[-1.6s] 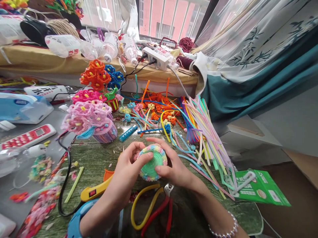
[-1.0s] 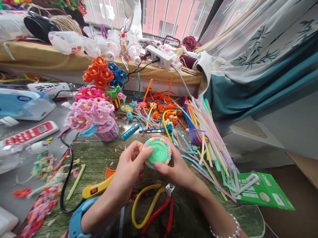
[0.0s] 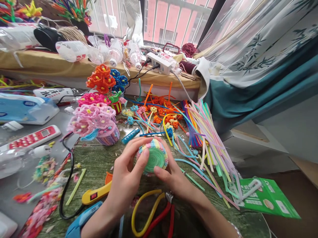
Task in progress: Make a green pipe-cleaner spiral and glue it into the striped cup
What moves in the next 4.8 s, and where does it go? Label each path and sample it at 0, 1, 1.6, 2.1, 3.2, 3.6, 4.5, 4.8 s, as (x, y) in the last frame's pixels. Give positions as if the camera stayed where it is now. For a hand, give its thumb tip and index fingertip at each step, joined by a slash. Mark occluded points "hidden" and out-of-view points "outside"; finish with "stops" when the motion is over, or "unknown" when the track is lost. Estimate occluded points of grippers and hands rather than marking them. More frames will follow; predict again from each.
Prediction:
striped pipe-cleaner cup with green spiral base: (154, 157) (150, 167) (149, 169) (149, 165) (152, 165) (151, 165) (152, 163) (151, 167)
left hand: (151, 149)/(154, 143) (157, 159)/(161, 148) (154, 159)/(160, 152) (150, 156)/(156, 147) (149, 154)/(155, 146) (148, 156)/(154, 146) (151, 157)/(155, 143) (153, 158)/(156, 147)
right hand: (152, 169)/(154, 140) (151, 178)/(146, 149) (149, 178)/(146, 149) (150, 176)/(150, 145) (152, 171)/(151, 145) (150, 174)/(152, 145) (150, 172)/(155, 147) (147, 179)/(150, 148)

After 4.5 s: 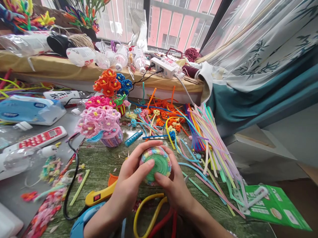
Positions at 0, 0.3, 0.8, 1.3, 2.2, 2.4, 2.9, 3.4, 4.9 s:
striped pipe-cleaner cup with green spiral base: (156, 165) (155, 170) (153, 171) (154, 170) (161, 163) (161, 164) (161, 165) (160, 163) (159, 165)
left hand: (155, 159)/(159, 146) (157, 161)/(160, 150) (154, 163)/(159, 154) (155, 161)/(158, 154) (152, 157)/(151, 158) (154, 157)/(152, 159) (152, 158)/(154, 157) (155, 155)/(156, 147) (160, 161)/(162, 151)
right hand: (154, 175)/(158, 150) (151, 182)/(154, 151) (145, 182)/(151, 152) (146, 182)/(150, 153) (153, 173)/(159, 148) (153, 173)/(158, 148) (153, 173)/(158, 149) (154, 172)/(161, 146) (152, 175)/(158, 149)

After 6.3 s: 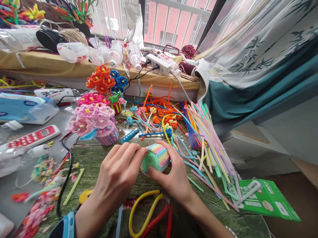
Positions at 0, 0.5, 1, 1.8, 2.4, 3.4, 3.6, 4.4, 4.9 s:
left hand: (144, 154)/(146, 152) (146, 154)/(146, 154) (146, 155)/(147, 155) (144, 154)/(147, 152) (149, 152)/(152, 148) (146, 157)/(152, 159) (147, 162)/(151, 160) (152, 158)/(154, 155) (148, 156)/(154, 158)
right hand: (149, 167)/(156, 144) (148, 167)/(155, 145) (154, 157)/(154, 146) (153, 161)/(152, 142) (155, 158)/(152, 148) (150, 169)/(159, 147) (151, 167)/(160, 147) (158, 160)/(161, 145) (154, 159)/(159, 144)

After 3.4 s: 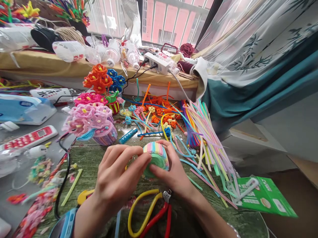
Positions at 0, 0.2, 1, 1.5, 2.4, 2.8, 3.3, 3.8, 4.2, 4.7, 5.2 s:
striped pipe-cleaner cup with green spiral base: (156, 159) (156, 159) (157, 158) (158, 157) (159, 157) (160, 157) (162, 156) (164, 155) (164, 154) (164, 156) (161, 159)
left hand: (144, 157)/(150, 158) (144, 162)/(149, 160) (150, 157)/(152, 154) (146, 156)/(152, 158) (148, 160)/(153, 159) (150, 164)/(153, 161) (148, 162)/(153, 159) (153, 159)/(156, 158) (154, 160)/(155, 162) (153, 159)/(154, 162) (153, 154)/(151, 160)
right hand: (148, 168)/(157, 146) (149, 166)/(158, 147) (156, 159)/(159, 145) (152, 159)/(158, 143) (154, 159)/(157, 143) (156, 156)/(158, 143) (157, 158)/(161, 141) (156, 157)/(164, 141) (155, 158)/(163, 141) (156, 158)/(161, 143) (155, 158)/(159, 146)

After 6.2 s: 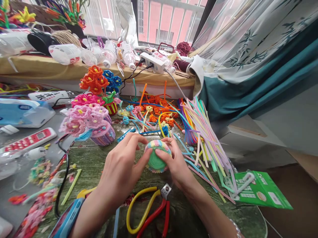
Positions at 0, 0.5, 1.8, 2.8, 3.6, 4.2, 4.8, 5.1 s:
striped pipe-cleaner cup with green spiral base: (158, 156) (156, 158) (150, 161) (148, 162) (148, 163) (150, 163) stops
left hand: (149, 148)/(147, 147) (151, 150)/(156, 145) (152, 150)/(153, 148) (152, 152)/(153, 147) (149, 152)/(152, 148) (150, 149)/(154, 143) (154, 150)/(159, 142) (154, 151)/(159, 142)
right hand: (156, 148)/(162, 144) (156, 148)/(160, 144) (139, 188)/(149, 144) (137, 184)/(149, 147) (142, 172)/(146, 149) (146, 168)/(150, 146) (148, 169)/(153, 145) (148, 169)/(153, 146)

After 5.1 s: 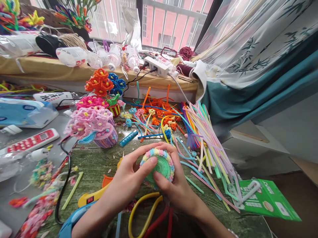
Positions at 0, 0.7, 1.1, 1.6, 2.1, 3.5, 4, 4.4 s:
striped pipe-cleaner cup with green spiral base: (158, 168) (154, 168) (156, 156) (157, 160) (159, 166) (156, 168) stops
left hand: (160, 156)/(164, 146) (154, 155)/(160, 146) (147, 143)/(153, 141) (151, 147)/(156, 141) (156, 154)/(159, 144) (165, 168)/(162, 147) (165, 165)/(161, 149) (164, 161)/(160, 150)
right hand: (153, 174)/(158, 150) (150, 174)/(155, 150) (145, 173)/(156, 145) (146, 172)/(158, 147) (144, 180)/(160, 148) (148, 184)/(157, 155) (147, 186)/(156, 157) (149, 187)/(155, 155)

